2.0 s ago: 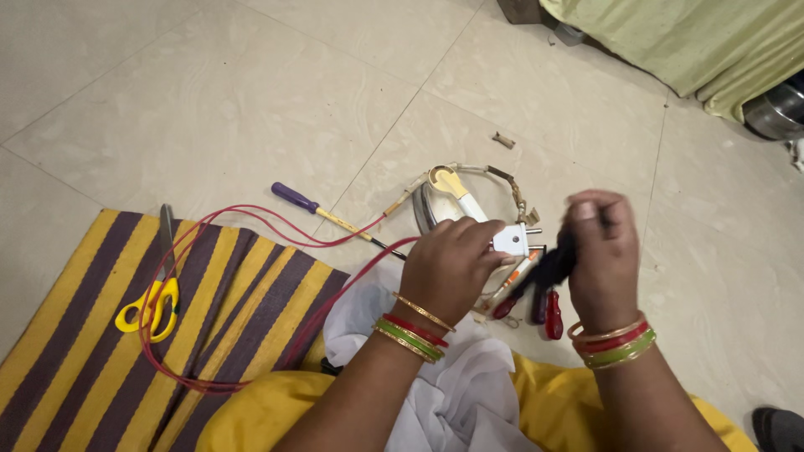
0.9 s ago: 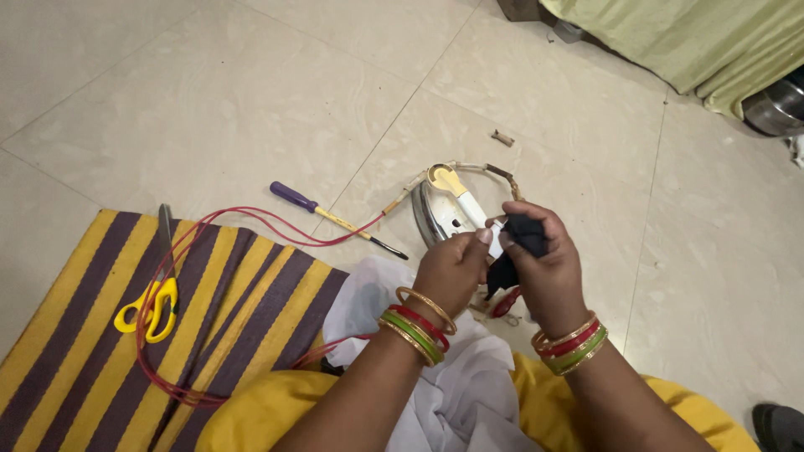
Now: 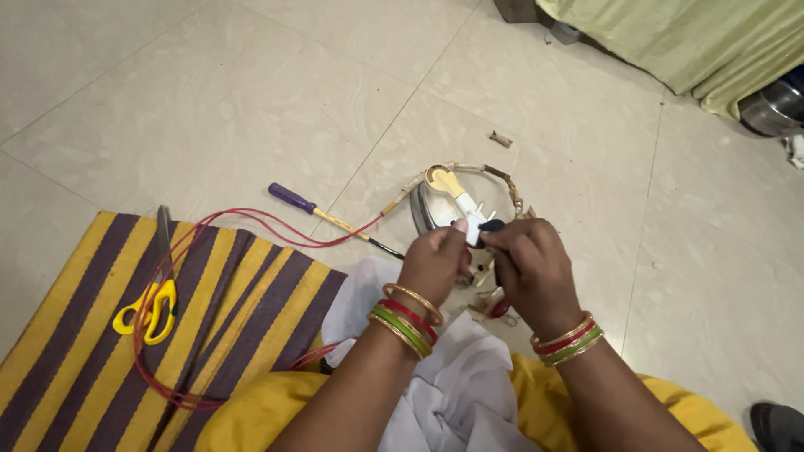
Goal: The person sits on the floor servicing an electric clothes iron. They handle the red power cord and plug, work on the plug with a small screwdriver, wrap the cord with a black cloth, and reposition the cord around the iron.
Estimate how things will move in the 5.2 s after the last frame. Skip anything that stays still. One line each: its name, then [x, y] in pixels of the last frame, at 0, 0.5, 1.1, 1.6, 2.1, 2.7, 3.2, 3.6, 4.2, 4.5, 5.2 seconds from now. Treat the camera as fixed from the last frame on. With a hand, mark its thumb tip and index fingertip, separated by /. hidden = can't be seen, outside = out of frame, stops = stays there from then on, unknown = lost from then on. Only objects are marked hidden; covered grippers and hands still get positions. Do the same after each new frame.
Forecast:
white electric plug: [476, 227] [480, 223] [489, 243] [491, 241] [489, 243] [493, 239] [490, 241] [491, 241] [483, 253] [493, 249] [492, 255]
red power cord: [176, 395] [165, 389] [201, 381] [195, 380] [195, 383] [186, 394] [180, 400] [181, 400] [179, 393] [185, 393] [206, 383]
black cloth: [491, 230] [509, 251] [507, 284] [508, 280] [513, 279] [519, 285] [516, 282] [520, 284] [496, 274] [513, 265] [509, 279]
left hand: [462, 221]/[469, 252] [460, 217]/[484, 245] [475, 235]/[494, 260] [477, 234]/[490, 244] [479, 238]/[489, 237] [488, 257]/[488, 235] [486, 254]/[478, 226] [487, 255]/[479, 232] [484, 260]/[475, 248] [486, 261]/[483, 245] [481, 260]/[474, 251]
right hand: [497, 245]/[493, 233] [514, 227]/[515, 211] [508, 238]/[506, 234] [510, 236]/[509, 231] [507, 236]/[509, 234] [513, 235]/[508, 236] [510, 241]/[510, 238] [514, 237]/[511, 236] [496, 245]/[492, 236] [529, 225]/[514, 225] [505, 256]/[498, 239]

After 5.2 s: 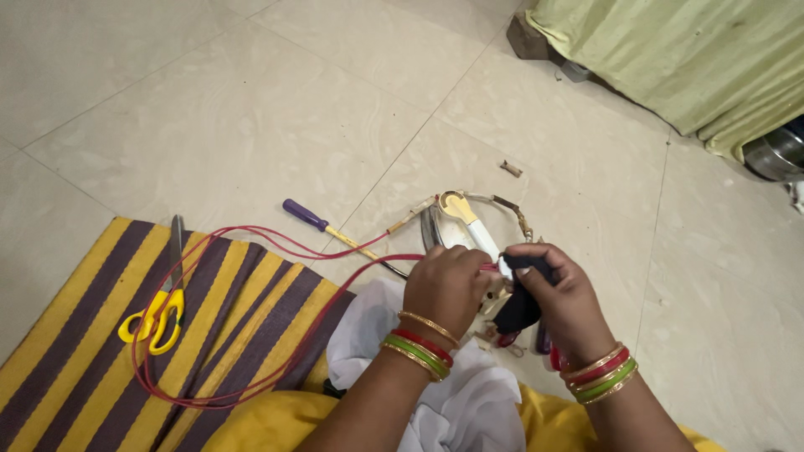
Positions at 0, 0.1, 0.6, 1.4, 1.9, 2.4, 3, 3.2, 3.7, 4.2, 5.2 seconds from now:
white electric plug: [505, 267] [500, 265] [508, 274] [526, 275] [595, 237] [597, 226] [602, 231] [604, 233] [609, 238] hidden hidden
red power cord: [178, 401] [175, 400] [167, 394] [154, 417] [214, 399] [430, 202] [504, 252] [519, 256] [489, 289] [471, 266] [514, 143]
black cloth: [523, 295] [518, 292] [518, 300] [560, 293] [607, 290] [587, 282] [506, 321] [527, 296] [578, 283] [502, 302] [518, 306]
left hand: [494, 272]/[487, 263] [491, 269]/[487, 267] [494, 272]/[488, 272] [502, 272]/[493, 279] [448, 242]/[440, 246] [420, 224]/[419, 224] [491, 281]/[492, 263] [495, 282]/[494, 273] [465, 281]/[452, 284] [489, 290]/[482, 277] [450, 222]/[464, 215]
right hand: [519, 270]/[510, 252] [514, 279]/[507, 253] [513, 266]/[507, 256] [537, 266]/[525, 246] [608, 229]/[597, 227] [606, 233]/[598, 223] [503, 265]/[488, 251] [548, 244]/[540, 240] [576, 230]/[581, 219] [479, 323]/[474, 273] [541, 237]/[519, 236]

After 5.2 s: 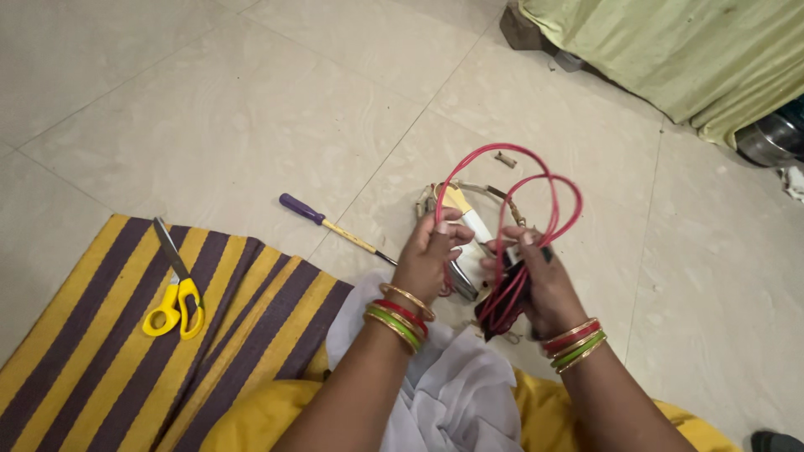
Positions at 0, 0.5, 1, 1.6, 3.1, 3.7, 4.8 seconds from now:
white electric plug: hidden [531, 257] hidden hidden [483, 315] [518, 278] hidden
red power cord: [502, 148] [490, 161] [510, 166] [538, 165] [462, 257] [518, 196] [481, 241]
black cloth: [506, 299] [536, 291] [564, 280] [561, 282] [490, 347] [528, 335] [595, 301]
left hand: [444, 221]/[457, 214] [399, 210]/[409, 211] [409, 197]/[428, 197] [449, 221]/[492, 203] [418, 241]/[412, 227] [435, 276]/[414, 245] [420, 232]/[431, 239]
right hand: [528, 235]/[508, 234] [540, 234]/[526, 240] [596, 230]/[596, 220] [572, 239]/[573, 218] [470, 357]/[464, 346] [505, 297]/[500, 300] [618, 250]/[606, 245]

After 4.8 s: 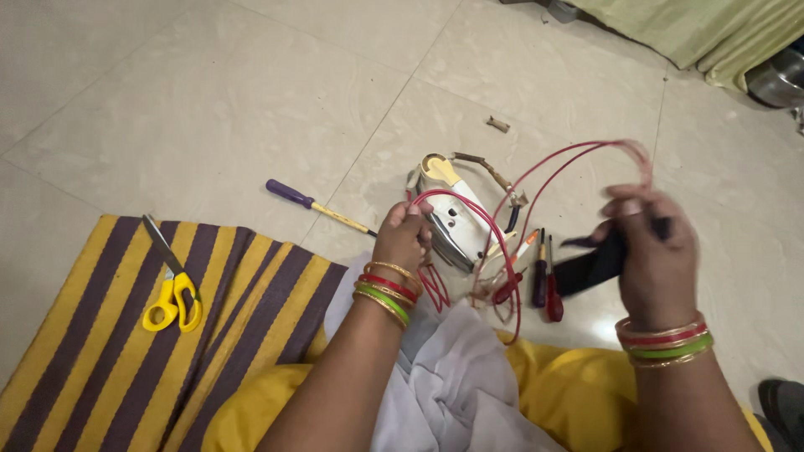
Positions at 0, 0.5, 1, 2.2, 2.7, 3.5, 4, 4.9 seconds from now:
white electric plug: hidden [801, 119] hidden hidden [551, 99] [630, 209] stops
red power cord: [477, 208] [524, 253] [586, 359] [482, 218] [514, 184] [471, 213] [460, 226] [485, 235]
black cloth: [597, 261] [699, 237] [757, 249] [528, 251] [594, 254] [523, 299] [510, 314] [523, 313]
left hand: [416, 205]/[427, 211] [487, 247]/[496, 256] [509, 309]/[528, 318] [413, 219]/[426, 212] [435, 222]/[440, 216] [498, 280]/[512, 269] [471, 256]/[500, 267] [481, 273]/[484, 234]
right hand: [619, 207]/[606, 202] [799, 212]/[779, 206] outside [524, 270]/[501, 264] [571, 210]/[558, 210] [505, 253]/[491, 249] [478, 274]/[469, 258] [479, 285]/[471, 271]

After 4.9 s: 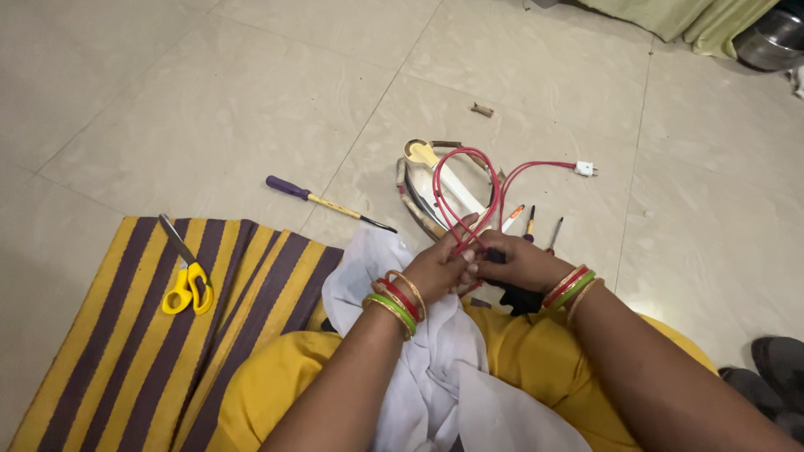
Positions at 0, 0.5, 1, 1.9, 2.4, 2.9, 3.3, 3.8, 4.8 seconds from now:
red power cord: [477, 220] [481, 188] [443, 211] [464, 160] [597, 94] [500, 181] [468, 154] [466, 154] [487, 160]
black cloth: [518, 293] [525, 270] [532, 272] [534, 279] [568, 308] [500, 316] [504, 326] [513, 260] [582, 242]
left hand: [474, 255]/[476, 219] [429, 209]/[436, 202] [358, 203]/[369, 196] [377, 175]/[394, 170] [461, 223]/[451, 201] [479, 236]/[503, 244] [418, 196]/[456, 201] [428, 195]/[444, 212] [406, 183]/[419, 197]
right hand: [474, 268]/[467, 256] [510, 218]/[506, 225] [505, 234]/[511, 230] [526, 240]/[516, 236] [625, 222]/[610, 228] [466, 259]/[460, 253] [462, 270]/[455, 252] [507, 203]/[518, 182] [565, 199]/[580, 194]

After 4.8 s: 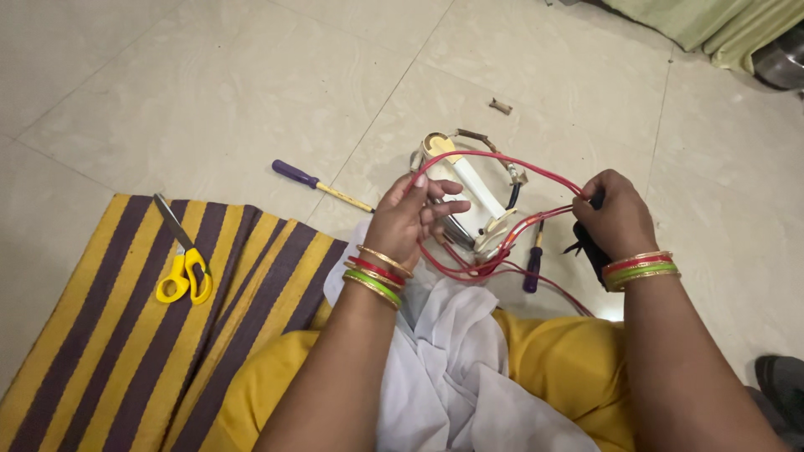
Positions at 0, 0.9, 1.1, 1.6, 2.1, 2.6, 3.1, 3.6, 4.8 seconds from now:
red power cord: [502, 158] [456, 149] [424, 138] [394, 158] [396, 181] [454, 227] [463, 224] [500, 229] [457, 210]
black cloth: [590, 249] [535, 212] [514, 190] [494, 172] [474, 152] [540, 288] hidden hidden [546, 279]
left hand: [419, 177]/[432, 192] [386, 190]/[400, 191] [366, 185]/[382, 182] [372, 203]/[384, 193] [397, 226]/[405, 217] [488, 264]/[488, 254] [526, 272]/[514, 257] [545, 250]/[553, 254] [413, 178]/[426, 172]
right hand: [576, 203]/[592, 200] [523, 141]/[520, 138] [490, 134]/[493, 129] [449, 140]/[435, 128] [484, 128]/[468, 119] [499, 254]/[465, 241] [495, 257]/[461, 234] [495, 238]/[479, 233] [511, 243]/[506, 241]

